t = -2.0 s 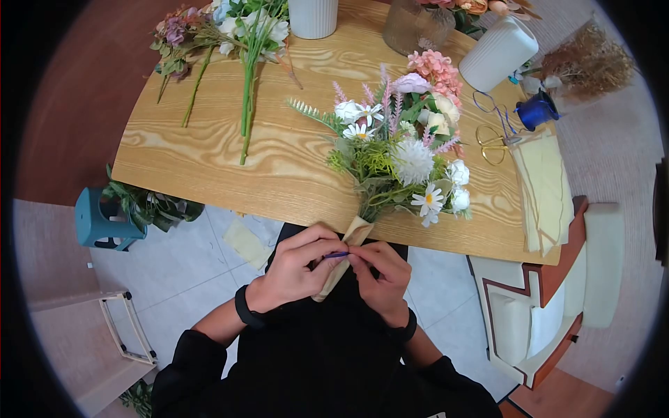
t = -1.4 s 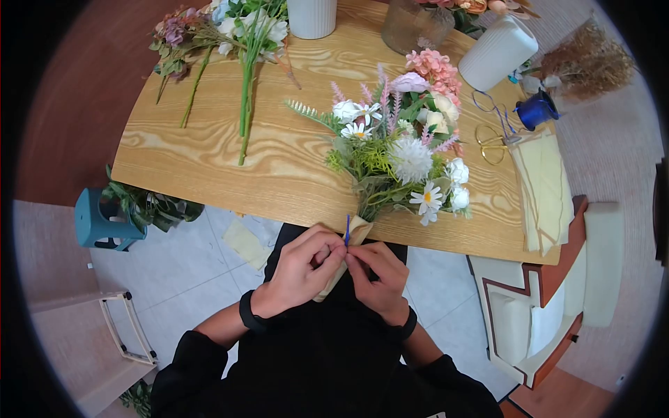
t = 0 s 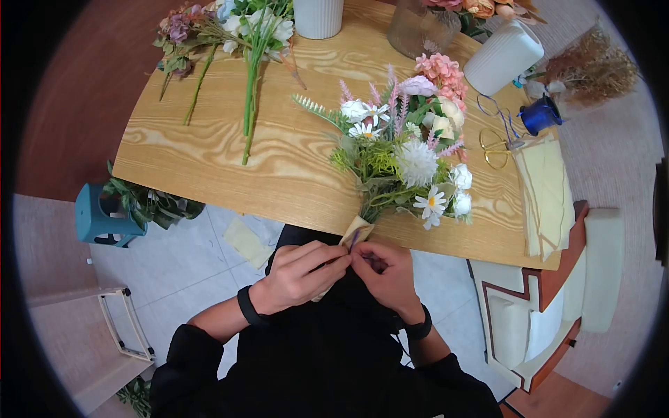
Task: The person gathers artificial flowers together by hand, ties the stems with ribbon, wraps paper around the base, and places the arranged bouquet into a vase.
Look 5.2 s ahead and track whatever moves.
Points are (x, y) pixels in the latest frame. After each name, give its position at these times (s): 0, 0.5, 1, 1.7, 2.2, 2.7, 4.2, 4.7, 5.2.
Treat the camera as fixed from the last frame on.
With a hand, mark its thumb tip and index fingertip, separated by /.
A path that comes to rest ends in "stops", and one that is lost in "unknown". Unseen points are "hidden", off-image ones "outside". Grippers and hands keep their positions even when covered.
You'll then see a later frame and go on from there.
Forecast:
short blue ribbon tie: (352, 245) (338, 242) (338, 244) (339, 244) (345, 246) (342, 250) stops
left hand: (340, 265)/(347, 255) (333, 252)/(337, 244) (331, 254)/(335, 250) (337, 265)/(339, 254) (337, 264)/(339, 253) stops

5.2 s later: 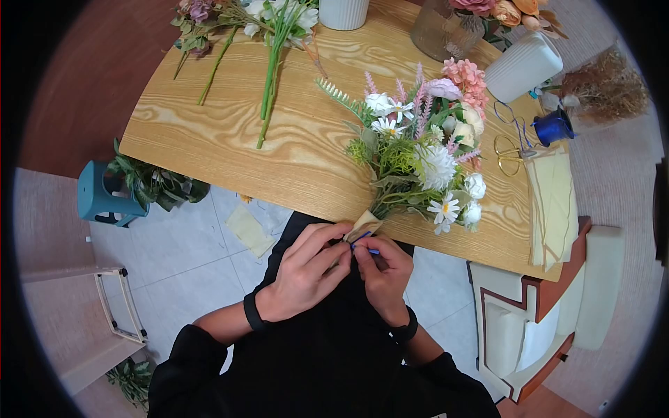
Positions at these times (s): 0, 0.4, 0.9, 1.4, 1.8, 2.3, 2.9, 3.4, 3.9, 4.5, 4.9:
paper-wrapped bouquet of pink and white flowers: (421, 157) (421, 157) (422, 156) (408, 147) (421, 148) (543, 110) (524, 74) (505, 62) (550, 72) (569, 76) (526, 76)
short blue ribbon tie: (359, 245) (359, 244) (355, 249) (359, 251) (360, 261) (403, 224) (455, 175) hidden hidden hidden hidden
left hand: (346, 253)/(349, 245) (346, 252)/(349, 244) (343, 250)/(341, 247) (339, 262)/(337, 235) (359, 294)/(371, 273) (438, 226)/(450, 195) (424, 187)/(436, 168) unknown
right hand: (358, 247)/(359, 244) (357, 248)/(358, 244) (371, 252)/(371, 250) (380, 256)/(378, 249) (380, 254)/(383, 235) (448, 216)/(463, 191) (475, 176)/(479, 162) (460, 201)/(474, 174) (458, 209)/(474, 184) (466, 217)/(480, 195) (489, 211)/(504, 189)

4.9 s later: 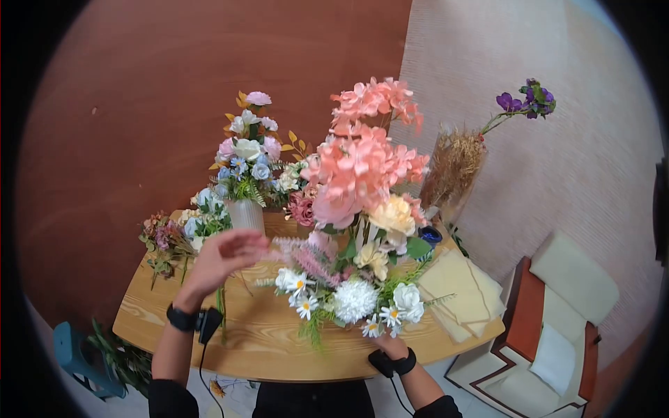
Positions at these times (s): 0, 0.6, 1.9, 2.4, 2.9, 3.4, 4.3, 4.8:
paper-wrapped bouquet of pink and white flowers: (358, 246) (457, 108) (439, 122) (446, 124) (444, 123) (451, 115) (378, 151) (320, 211)
white ribbed narrow-mouth vase: (379, 222) (379, 222) (393, 222) stops
short blue ribbon tie: hidden (417, 171) (409, 176) (414, 176) (418, 176) (424, 167) (355, 244) (337, 264)
left hand: (256, 259)/(260, 235) (266, 360)/(271, 358) (400, 232)/(383, 209) (403, 233)/(385, 208) (403, 233)/(387, 209) (402, 237)/(387, 216) (356, 278)/(359, 254) (325, 301)/(325, 285)
right hand: (373, 335)/(377, 318) (429, 156)/(433, 164) (419, 163)/(422, 166) (423, 162)/(429, 171) (425, 162)/(431, 170) (433, 154)/(439, 161) (361, 227)/(367, 228) (326, 286)/(329, 274)

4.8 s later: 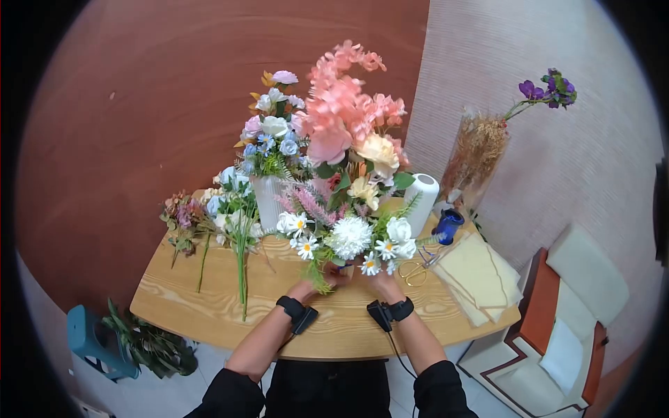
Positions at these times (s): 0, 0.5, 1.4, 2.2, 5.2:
paper-wrapped bouquet of pink and white flowers: (347, 188) (363, 174) (344, 184) (341, 198) hidden
short blue ribbon tie: (364, 240) (348, 256) hidden hidden hidden
right hand: (352, 263)/(354, 251) (352, 250)/(359, 238) (341, 258)/(348, 253) (345, 273)/(347, 263) unknown

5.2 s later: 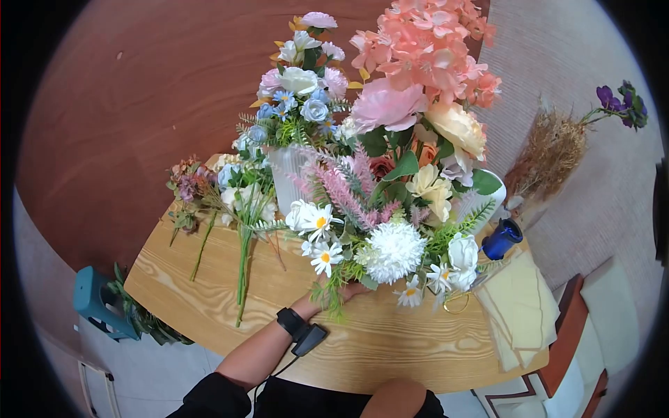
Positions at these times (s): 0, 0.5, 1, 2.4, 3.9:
paper-wrapped bouquet of pink and white flowers: hidden hidden (381, 181) (392, 180) (500, 111)

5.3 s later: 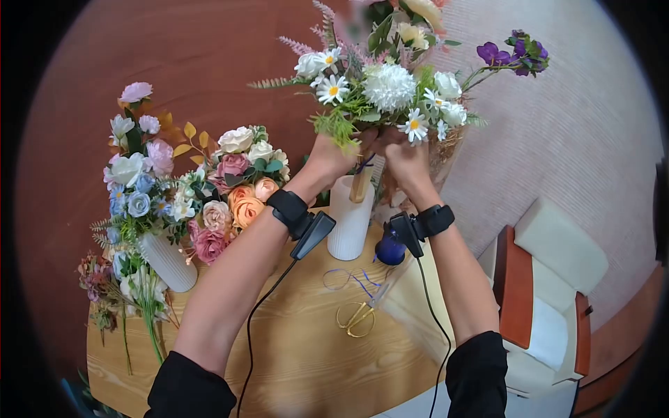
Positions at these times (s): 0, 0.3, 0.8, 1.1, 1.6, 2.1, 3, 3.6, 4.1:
paper-wrapped bouquet of pink and white flowers: (382, 75) (386, 74) (381, 128) (371, 141) (376, 146) (363, 141) (366, 141) (373, 144) (369, 148)
white ribbed narrow-mouth vase: (349, 219) (349, 219) (349, 219) (349, 219) (352, 227) (349, 229) (349, 230) stops
left hand: (373, 131)/(374, 123) (367, 130)/(376, 119) (360, 186)/(362, 173) (343, 188)/(345, 180) (334, 192)/(340, 183) (326, 190)/(325, 180) (342, 239)/(329, 215) (357, 124)/(353, 118) (358, 138)/(359, 130)
right hand: (386, 142)/(388, 125) (387, 137)/(396, 118) (364, 187)/(367, 178) (356, 209)/(359, 192) (356, 225)/(362, 195) (350, 225)/(355, 199) (348, 228)/(361, 195) (353, 223)/(368, 191) (349, 226)/(358, 201)

